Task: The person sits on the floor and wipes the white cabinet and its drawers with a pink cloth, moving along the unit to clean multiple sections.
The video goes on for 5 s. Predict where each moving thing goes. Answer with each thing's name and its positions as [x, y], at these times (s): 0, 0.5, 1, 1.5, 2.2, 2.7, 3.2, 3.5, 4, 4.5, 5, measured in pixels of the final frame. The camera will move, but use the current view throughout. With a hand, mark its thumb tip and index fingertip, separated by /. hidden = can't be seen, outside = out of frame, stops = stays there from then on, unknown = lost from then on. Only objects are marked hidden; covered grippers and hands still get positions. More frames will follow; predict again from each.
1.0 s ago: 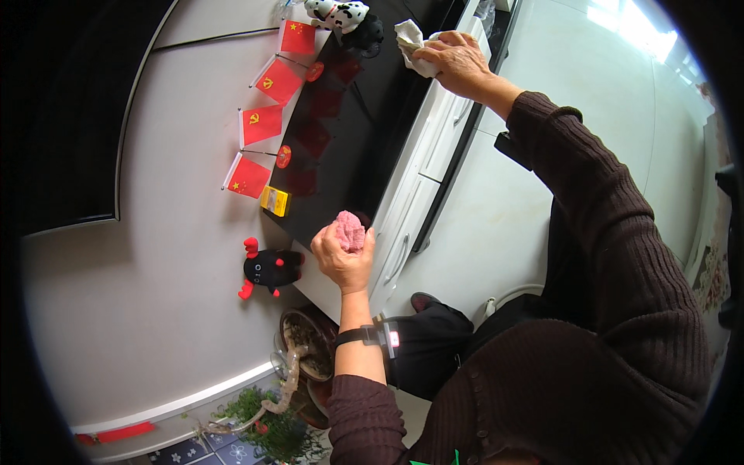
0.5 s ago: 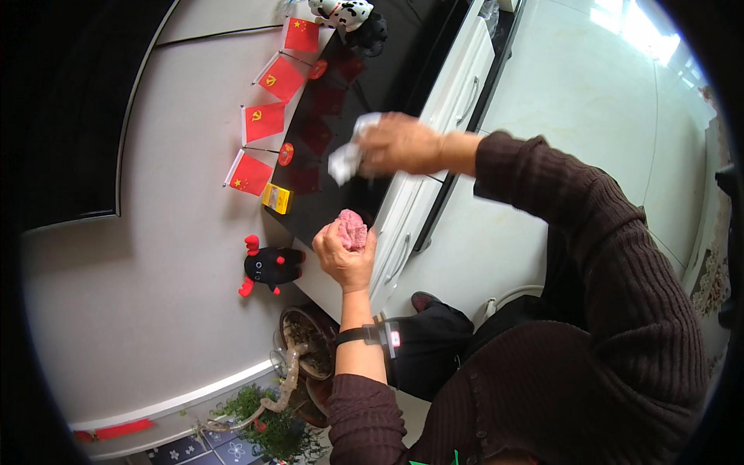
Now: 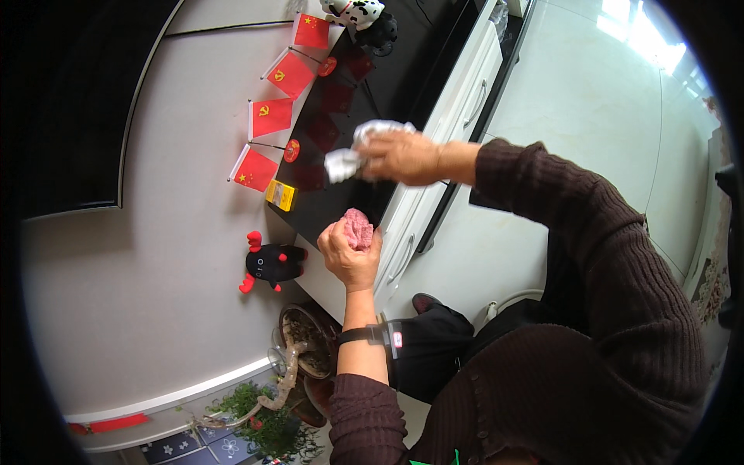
white cloth: [360, 149] [405, 50] [343, 111] [353, 158] [365, 133] [383, 97] [409, 70] [411, 70] [433, 29] [376, 52] [342, 138]
pink cloth: [358, 229] [360, 229] [358, 232] [371, 206] [378, 186] [380, 184] [386, 175] [387, 174] [385, 183] [385, 179] [386, 177]
left hand: [378, 229]/[347, 220] [379, 229]/[347, 220] [378, 230]/[348, 222] [394, 207]/[360, 197] [396, 189]/[367, 174] [395, 185]/[369, 171] [397, 177]/[375, 169] [396, 175]/[375, 167] [400, 186]/[373, 173] [399, 182]/[372, 170] [398, 178]/[374, 169]
right hand: [387, 167]/[371, 171] [405, 89]/[392, 71] [371, 136]/[356, 134] [386, 163]/[370, 171] [399, 141]/[382, 148] [414, 117]/[392, 120] [436, 90]/[412, 87] [431, 87]/[416, 86] [447, 48]/[434, 44] [403, 71]/[388, 76] [378, 135]/[360, 145]

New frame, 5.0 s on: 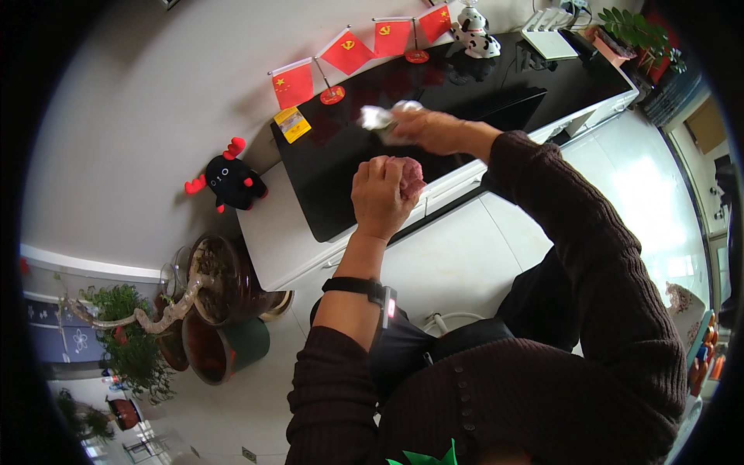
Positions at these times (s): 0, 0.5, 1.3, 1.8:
white cloth: [385, 119] [383, 84] [365, 115] [395, 142]
right hand: [415, 139]/[395, 136] [403, 104]/[385, 101] [383, 130]/[368, 132] [419, 168]/[404, 158]

